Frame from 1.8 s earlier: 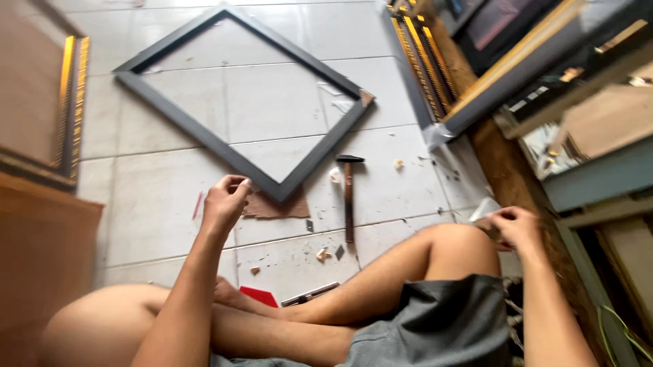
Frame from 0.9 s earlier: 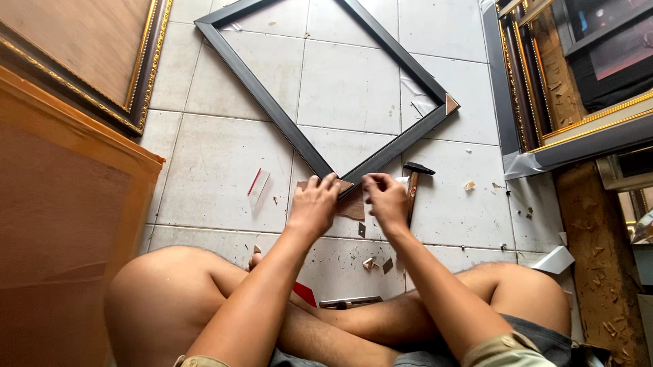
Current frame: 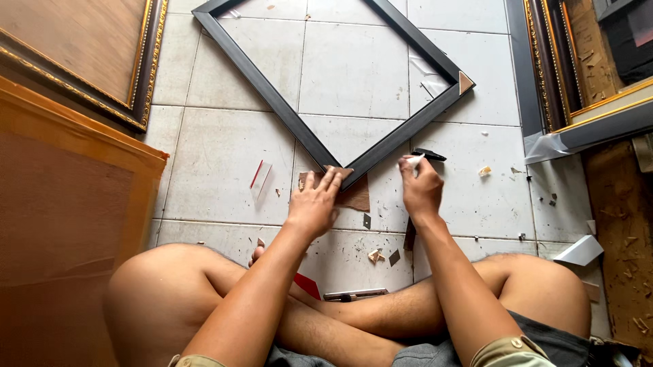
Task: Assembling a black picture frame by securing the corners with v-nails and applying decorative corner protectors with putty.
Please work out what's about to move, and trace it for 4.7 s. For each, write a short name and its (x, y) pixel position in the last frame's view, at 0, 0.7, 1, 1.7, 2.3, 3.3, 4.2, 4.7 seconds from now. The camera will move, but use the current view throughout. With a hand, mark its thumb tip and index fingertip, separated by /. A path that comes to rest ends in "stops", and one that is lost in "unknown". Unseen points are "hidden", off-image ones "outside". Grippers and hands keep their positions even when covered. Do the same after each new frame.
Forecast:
small white glue bottle: (413, 162) (360, 185) (358, 182) (355, 190) (357, 182) (345, 187) (339, 182) (400, 173)
brown triangular corner piece: (342, 172) (328, 162) (328, 162) (328, 163) (329, 163) (320, 156) (322, 157) (330, 162)
left hand: (336, 214)/(338, 178) (328, 203)/(336, 171) (329, 205)/(336, 171) (329, 206)/(335, 171) (330, 206)/(335, 171) (322, 195)/(317, 161) (318, 174)/(318, 157) (318, 161)/(309, 154)
right hand: (402, 161)/(401, 161) (353, 187)/(359, 187) (351, 184)/(357, 187) (349, 190)/(356, 197) (352, 183)/(361, 193) (338, 191)/(347, 201) (333, 185)/(345, 198) (390, 177)/(399, 171)

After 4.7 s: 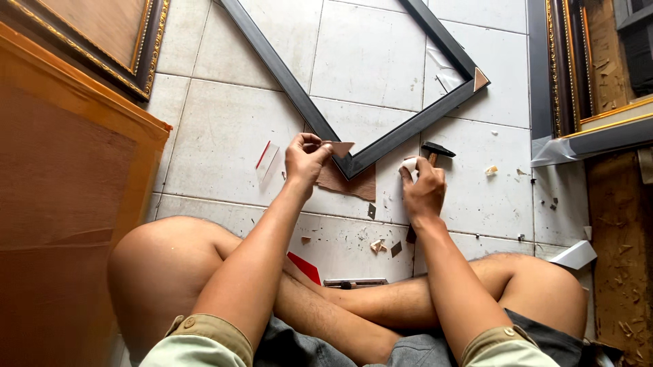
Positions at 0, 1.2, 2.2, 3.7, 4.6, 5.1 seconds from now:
brown triangular corner piece: (341, 149) (351, 159) (351, 166) (357, 166) (358, 170) (363, 170)
left hand: (329, 148)/(320, 140) (328, 154)/(323, 139) (332, 166)/(329, 149) (342, 208)/(350, 167) (343, 187)/(349, 170) (350, 196)/(358, 170)
right hand: (400, 170)/(409, 164) (366, 162)/(363, 158) (365, 167)/(362, 160) (360, 190)/(355, 168) (378, 191)/(366, 173) (489, 176)/(469, 201)

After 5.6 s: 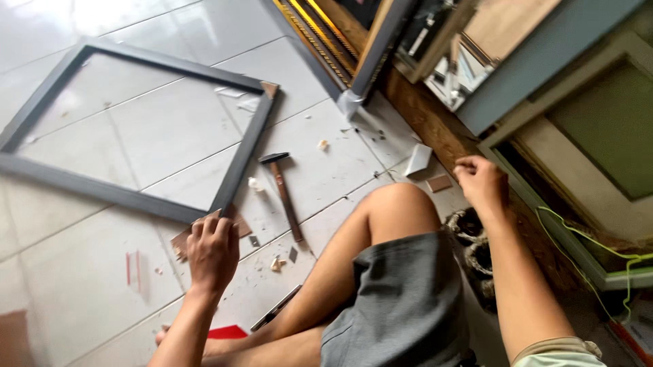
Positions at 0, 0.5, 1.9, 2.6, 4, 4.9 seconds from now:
black picture frame: (138, 131) (138, 131) (123, 130) (167, 113) (145, 139) (145, 139)
brown triangular corner piece: (212, 216) (261, 203) hidden (304, 46) (250, 40) (250, 40)
brown triangular corner piece: hidden (415, 197) outside outside (193, 217) (184, 224)
left hand: (236, 227)/(231, 230) (361, 205)/(360, 196) outside outside (177, 227)/(184, 232) (181, 238)/(172, 221)
right hand: (459, 169)/(459, 162) (426, 208)/(426, 181) (137, 224)/(123, 193) (241, 96)/(227, 99) (218, 225)/(225, 217) (391, 137)/(389, 133)

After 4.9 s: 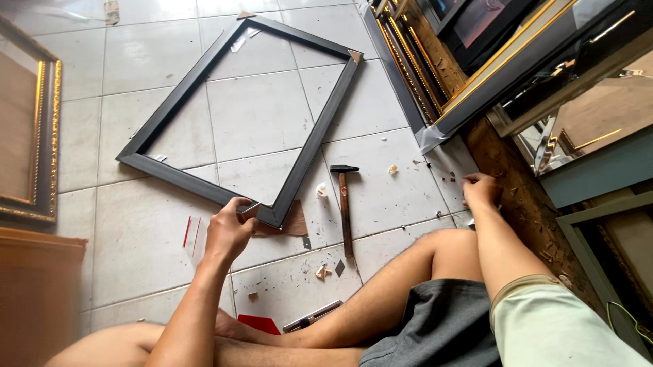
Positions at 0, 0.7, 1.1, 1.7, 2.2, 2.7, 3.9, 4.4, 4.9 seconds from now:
wooden-handled hammer: (345, 206) (345, 206) (345, 206) (345, 206) (345, 206) (345, 206) (351, 207) (301, 220) (286, 248)
brown triangular corner piece: (250, 208) (253, 207) (262, 217) (257, 224) hidden hidden hidden hidden hidden
left hand: (255, 223)/(250, 204) (255, 221)/(254, 206) (276, 210)/(265, 223) (269, 222)/(266, 216) (267, 245)/(272, 222) (269, 249)/(275, 226) (261, 262)/(278, 227) (257, 267)/(276, 228) (271, 263)/(275, 229)
right hand: (464, 183)/(462, 179) (436, 188)/(441, 184) (302, 232)/(306, 227) (265, 228)/(268, 229) (279, 208)/(276, 205) (273, 213)/(271, 210) (341, 215)/(359, 202) (306, 232)/(299, 197) (288, 248)/(274, 224)

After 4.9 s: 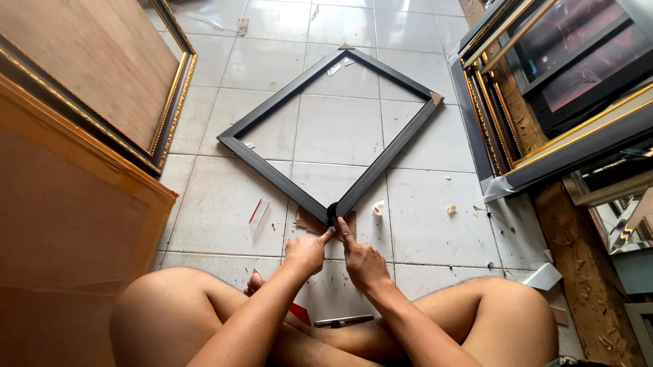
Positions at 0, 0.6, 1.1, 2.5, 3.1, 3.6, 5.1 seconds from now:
wooden-handled hammer: (346, 243) (347, 239) (364, 231) (438, 234) (438, 234) (438, 234) (434, 238)
right hand: (345, 245)/(338, 220) (347, 238)/(345, 213) (362, 230)/(363, 205) (412, 191)/(409, 189) (336, 194)/(333, 188) (337, 189)/(336, 186) (425, 237)/(434, 236)

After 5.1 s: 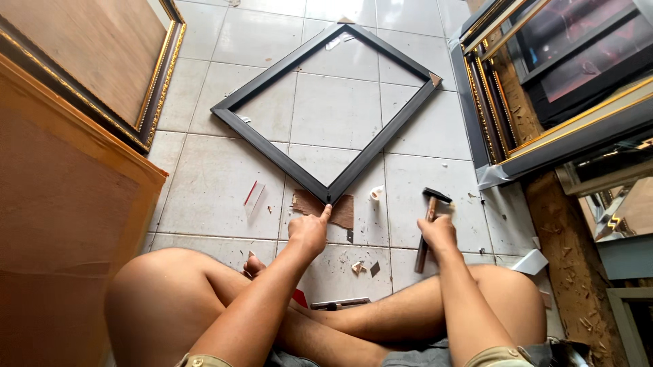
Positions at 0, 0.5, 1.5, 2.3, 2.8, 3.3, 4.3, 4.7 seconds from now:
wooden-handled hammer: (428, 224) (356, 217) (347, 218) (417, 212) stops
small white glue bottle: (377, 194) (377, 194) (377, 194) (377, 194) (377, 194) (377, 194) (348, 196) (341, 204)
left hand: (318, 235)/(327, 209) (315, 234)/(327, 207) (316, 231)/(328, 209) (323, 177)/(325, 166) (286, 168)/(282, 162) (301, 184)/(297, 177) (317, 219)/(310, 185) (316, 221)/(308, 186)
right hand: (419, 223)/(427, 222) (356, 224)/(353, 198) (346, 229)/(339, 202) (397, 199)/(402, 184) (338, 193)/(335, 192) (338, 191)/(340, 201) (340, 203)/(345, 206) (336, 207)/(339, 209)

